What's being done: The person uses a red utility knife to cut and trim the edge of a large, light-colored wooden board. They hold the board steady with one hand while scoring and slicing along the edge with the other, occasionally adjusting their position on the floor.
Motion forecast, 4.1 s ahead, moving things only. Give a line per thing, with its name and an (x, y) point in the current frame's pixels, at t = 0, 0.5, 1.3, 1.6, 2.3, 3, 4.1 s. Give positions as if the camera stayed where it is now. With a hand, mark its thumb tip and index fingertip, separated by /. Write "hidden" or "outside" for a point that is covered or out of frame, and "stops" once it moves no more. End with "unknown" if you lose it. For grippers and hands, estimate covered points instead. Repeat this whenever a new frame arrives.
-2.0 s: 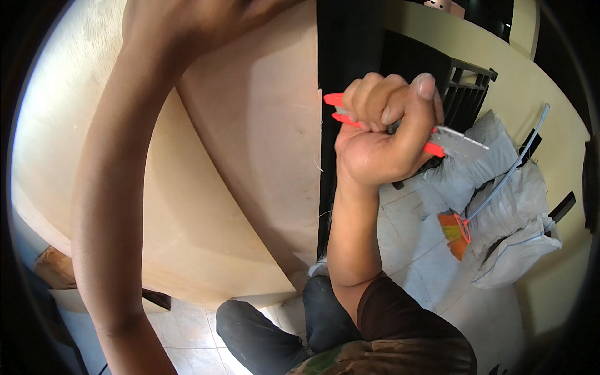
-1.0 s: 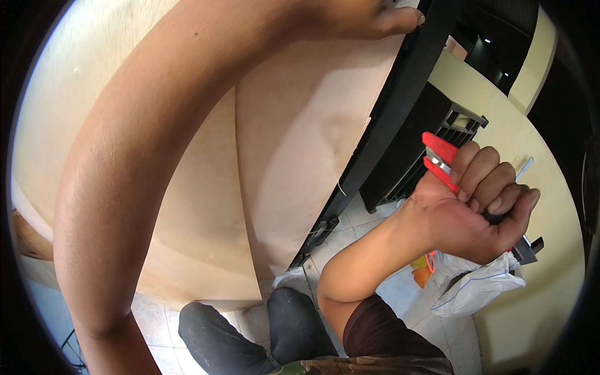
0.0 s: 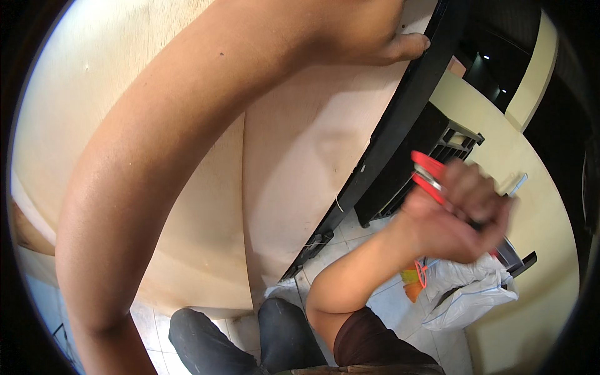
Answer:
red utility knife: (461, 203) (397, 198) (382, 169) (363, 205) (349, 176) (336, 190) (350, 175)
left hand: (426, 25)/outside (409, 28)/outside (411, 28)/outside (410, 29)/outside (398, 26)/outside (386, 7)/outside (388, 9)/outside
right hand: (515, 209)/(478, 227) (384, 169)/(385, 153) (362, 138)/(356, 143) (348, 177)/(347, 179) (343, 178)/(342, 185) (327, 186)/(333, 189) (339, 170)/(339, 176)

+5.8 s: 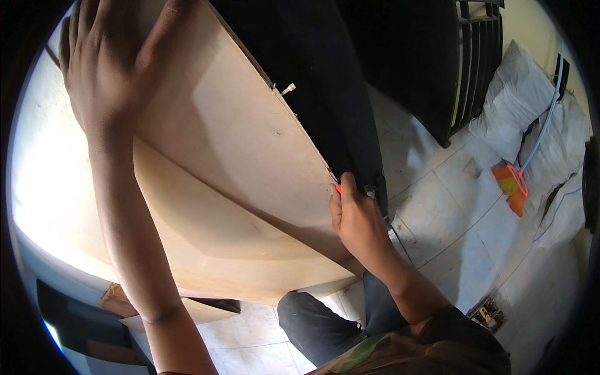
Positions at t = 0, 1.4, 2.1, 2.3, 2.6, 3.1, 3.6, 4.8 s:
red utility knife: (341, 192) (397, 242) (426, 261) hidden hidden hidden hidden hidden
right hand: (331, 189)/(341, 183) (390, 246)/(397, 237) (422, 261)/(428, 258) (425, 241)/(430, 235) (366, 173)/(370, 153) (295, 101)/(294, 96) (290, 81)/(292, 80) (292, 94)/(302, 91)

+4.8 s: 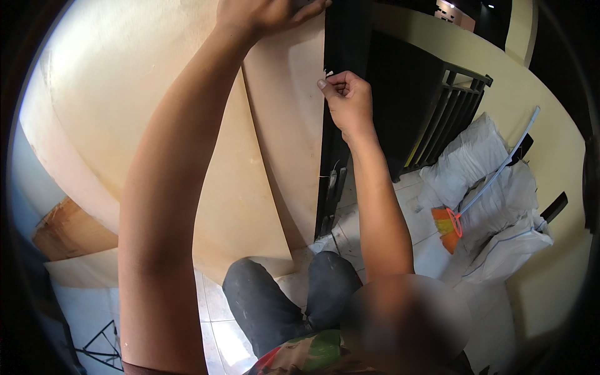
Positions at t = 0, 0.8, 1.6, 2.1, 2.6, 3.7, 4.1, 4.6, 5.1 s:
red utility knife: hidden hidden hidden hidden hidden (353, 281) (362, 265) (374, 242) (326, 102)
thin wood strip: (322, 101) (322, 127) (321, 128) (317, 118) (349, 151) (338, 237) (338, 237) hidden hidden
right hand: (319, 84)/(325, 85) (320, 111)/(325, 110) (321, 113)/(322, 109) (325, 112)/(322, 112) (376, 151)/(375, 148) (356, 291)/(361, 285) (340, 286)/(342, 279) (379, 235)/(374, 240) (324, 106)/(329, 106)

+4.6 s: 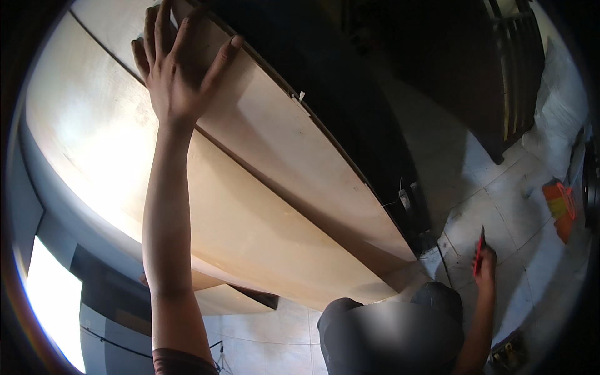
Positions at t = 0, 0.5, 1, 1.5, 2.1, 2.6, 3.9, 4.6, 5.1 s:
red utility knife: (479, 253) (311, 134) (323, 121) (321, 119) (316, 119) (358, 163) (353, 99) (347, 99) (316, 115)
left hand: (240, 44)/(211, 3) (225, 28)/outside stops
right hand: (484, 244)/(480, 250) (305, 143)/(320, 135) (317, 139)/(335, 136) (310, 132)/(326, 135) (311, 133)/(324, 131) (349, 169)/(360, 167) (318, 102)/(322, 99) (318, 114)/(341, 116) (303, 115)/(323, 148)

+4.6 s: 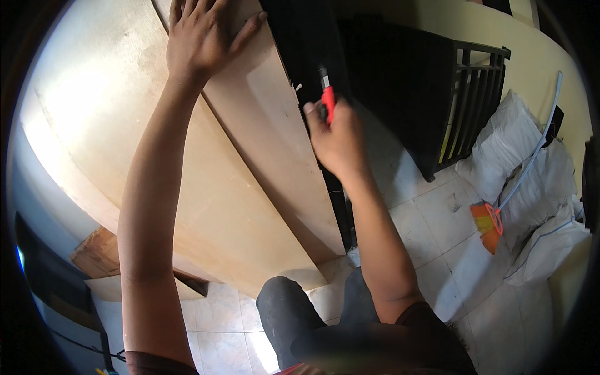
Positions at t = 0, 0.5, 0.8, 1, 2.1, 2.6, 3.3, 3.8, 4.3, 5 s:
red utility knife: (328, 100) (302, 106) (299, 110) (299, 111) (324, 126) (307, 117) (320, 159) (360, 265) (373, 277) (374, 223)
right hand: (303, 106)/(317, 112) (294, 104)/(298, 133) (291, 103)/(294, 139) (291, 106)/(292, 138) (315, 139)/(323, 133) (303, 139)/(313, 134) (317, 175)/(327, 171) (360, 269)/(356, 266) (374, 283)/(377, 273) (379, 220)/(386, 210)

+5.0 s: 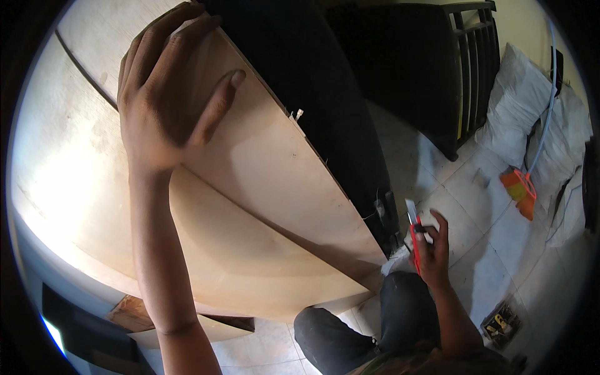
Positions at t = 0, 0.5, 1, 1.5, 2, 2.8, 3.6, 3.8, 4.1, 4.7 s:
red utility knife: (415, 238) (327, 160) (318, 156) (336, 184) (392, 117) (366, 125) (392, 143) (413, 147) (404, 152) (464, 176)
left hand: (225, 64)/(222, 16) (186, 56)/(177, 6) unknown
right hand: (420, 234)/(425, 220) (324, 173)/(329, 172) (310, 169)/(322, 174) (329, 192)/(339, 192) (413, 71)/(395, 113) (320, 67)/(349, 111) (380, 96)/(381, 129) (398, 97)/(395, 118) (400, 99)/(402, 146) (541, 172)/(481, 200)

